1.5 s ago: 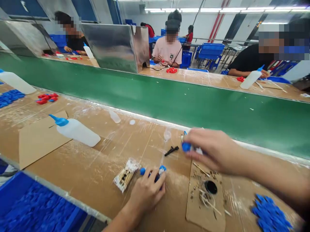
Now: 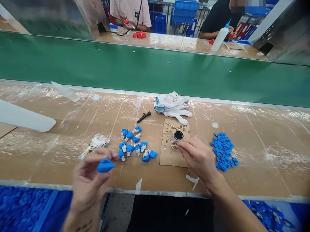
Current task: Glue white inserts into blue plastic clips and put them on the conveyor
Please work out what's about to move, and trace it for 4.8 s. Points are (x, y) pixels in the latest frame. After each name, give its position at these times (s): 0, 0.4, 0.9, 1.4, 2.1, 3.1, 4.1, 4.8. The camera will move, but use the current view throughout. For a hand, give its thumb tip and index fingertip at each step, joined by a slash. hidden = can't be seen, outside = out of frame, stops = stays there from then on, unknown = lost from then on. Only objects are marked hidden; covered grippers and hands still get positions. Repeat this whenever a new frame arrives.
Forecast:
wooden cotton swab: (176, 145) (177, 144) (191, 144) (194, 147) (191, 145) (192, 153) (193, 149) (179, 147)
blue and white plastic part: (106, 166) (138, 156) (160, 155) (161, 154) (166, 153) (170, 156) (166, 158) (161, 162)
left hand: (110, 167)/(107, 159) (141, 161)/(139, 152) (164, 159)/(163, 148) (160, 153)/(165, 146) (169, 157)/(167, 146) (173, 159)/(171, 153) (170, 161)/(167, 156) (164, 163)/(158, 159)
right hand: (180, 146)/(175, 148) (178, 145)/(177, 148) (195, 143)/(202, 144) (197, 144)/(206, 147) (194, 141)/(202, 143) (196, 150)/(204, 154) (193, 149)/(199, 151) (217, 151)/(216, 150)

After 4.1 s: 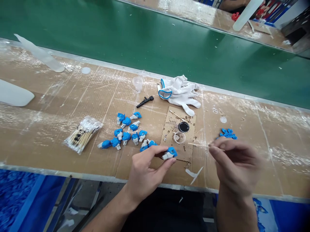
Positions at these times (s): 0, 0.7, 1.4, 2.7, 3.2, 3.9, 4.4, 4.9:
wooden cotton swab: (202, 146) (184, 141) (184, 141) (184, 141) (184, 141) (184, 141) (181, 141) (200, 144)
blue and white plastic part: (170, 153) (163, 156) (180, 166) (190, 187) hidden hidden hidden hidden
blue and white plastic part: hidden hidden hidden hidden hidden (151, 154) (159, 152) (169, 154)
small blue plastic clip: hidden (226, 149) (199, 178) (194, 188) hidden hidden hidden hidden
left hand: (174, 157)/(171, 151) (166, 158)/(159, 152) (182, 172)/(184, 163) (188, 195)/(199, 195) (151, 155)/(161, 142) (146, 148)/(150, 145) (161, 154)/(159, 142) (174, 158)/(171, 150)
right hand: (204, 146)/(212, 151) (222, 148)/(221, 146) (195, 180)/(209, 188) (194, 199)/(186, 170) unknown

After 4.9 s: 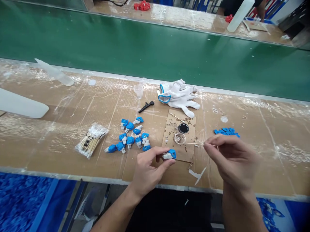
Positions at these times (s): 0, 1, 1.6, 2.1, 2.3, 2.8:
wooden cotton swab: (199, 144) (194, 163) (189, 142) (184, 142) stops
blue and white plastic part: (170, 155) (175, 161) (168, 161) (170, 162) (172, 165) (187, 169)
small blue plastic clip: hidden hidden hidden (218, 138) (220, 136) (194, 175)
left hand: (175, 159)/(172, 152) (184, 168)/(177, 159) (173, 166)/(167, 158) (174, 167)/(170, 156) (177, 171)/(173, 161) (188, 177)/(189, 165)
right hand: (203, 144)/(209, 147) (198, 163)/(204, 170) (189, 144)/(190, 139) (220, 142)/(215, 138) (220, 139)/(214, 137) (196, 173)/(195, 175)

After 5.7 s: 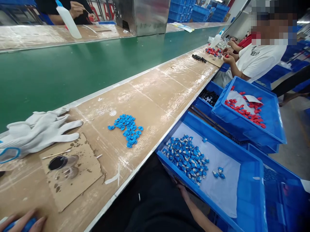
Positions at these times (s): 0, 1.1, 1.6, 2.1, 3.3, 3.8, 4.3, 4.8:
wooden cotton swab: (72, 173) (72, 173) (72, 173) (72, 173) (63, 176) (64, 170) (54, 174) (31, 203)
blue and white plastic part: hidden hidden hidden hidden outside outside (37, 210) (37, 212)
blue bin with white liner: hidden (211, 168) (205, 162) (124, 175) stops

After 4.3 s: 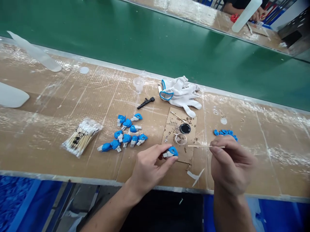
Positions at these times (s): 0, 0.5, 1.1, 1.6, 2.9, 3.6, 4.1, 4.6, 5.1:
wooden cotton swab: (202, 146) (189, 155) (201, 147) (186, 143) (186, 143) (186, 143) (186, 143) (186, 143) (184, 140)
blue and white plastic part: (170, 152) (173, 155) (170, 157) (161, 157) (185, 171) (191, 177) hidden hidden hidden
small blue plastic clip: hidden hidden hidden hidden (190, 170) (195, 176) hidden hidden hidden
left hand: (176, 156)/(174, 148) (182, 161)/(177, 151) (177, 161)/(173, 153) (164, 160)/(162, 151) (180, 174)/(189, 170) (189, 186)/(191, 171) (126, 142)/(131, 132) (136, 117)/(140, 116) (147, 149)/(148, 143)
right hand: (213, 145)/(214, 149) (195, 154)/(195, 158) (207, 145)/(206, 149) (234, 151)/(230, 145) (190, 174)/(189, 176) unknown

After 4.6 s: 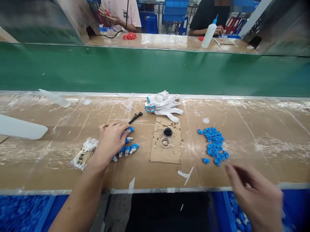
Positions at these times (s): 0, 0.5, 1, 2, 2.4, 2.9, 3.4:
wooden cotton swab: (169, 144) (166, 142) (163, 141) (166, 158) (175, 145) (166, 146) (166, 146)
blue and white plastic part: hidden (134, 153) (141, 156) (156, 159) (152, 159) (146, 161) (159, 167)
left hand: (127, 130)/(131, 130) (132, 152)/(134, 148) (147, 161)/(144, 151) (162, 165)/(156, 157) (157, 165)/(152, 158) (149, 165)/(146, 159) (162, 171)/(160, 164)
right hand: (228, 168)/(229, 168) (170, 143)/(166, 145) (165, 141)/(163, 146) (169, 158)/(167, 159) (177, 147)/(177, 149) (208, 149)/(209, 144) (206, 160)/(201, 160)

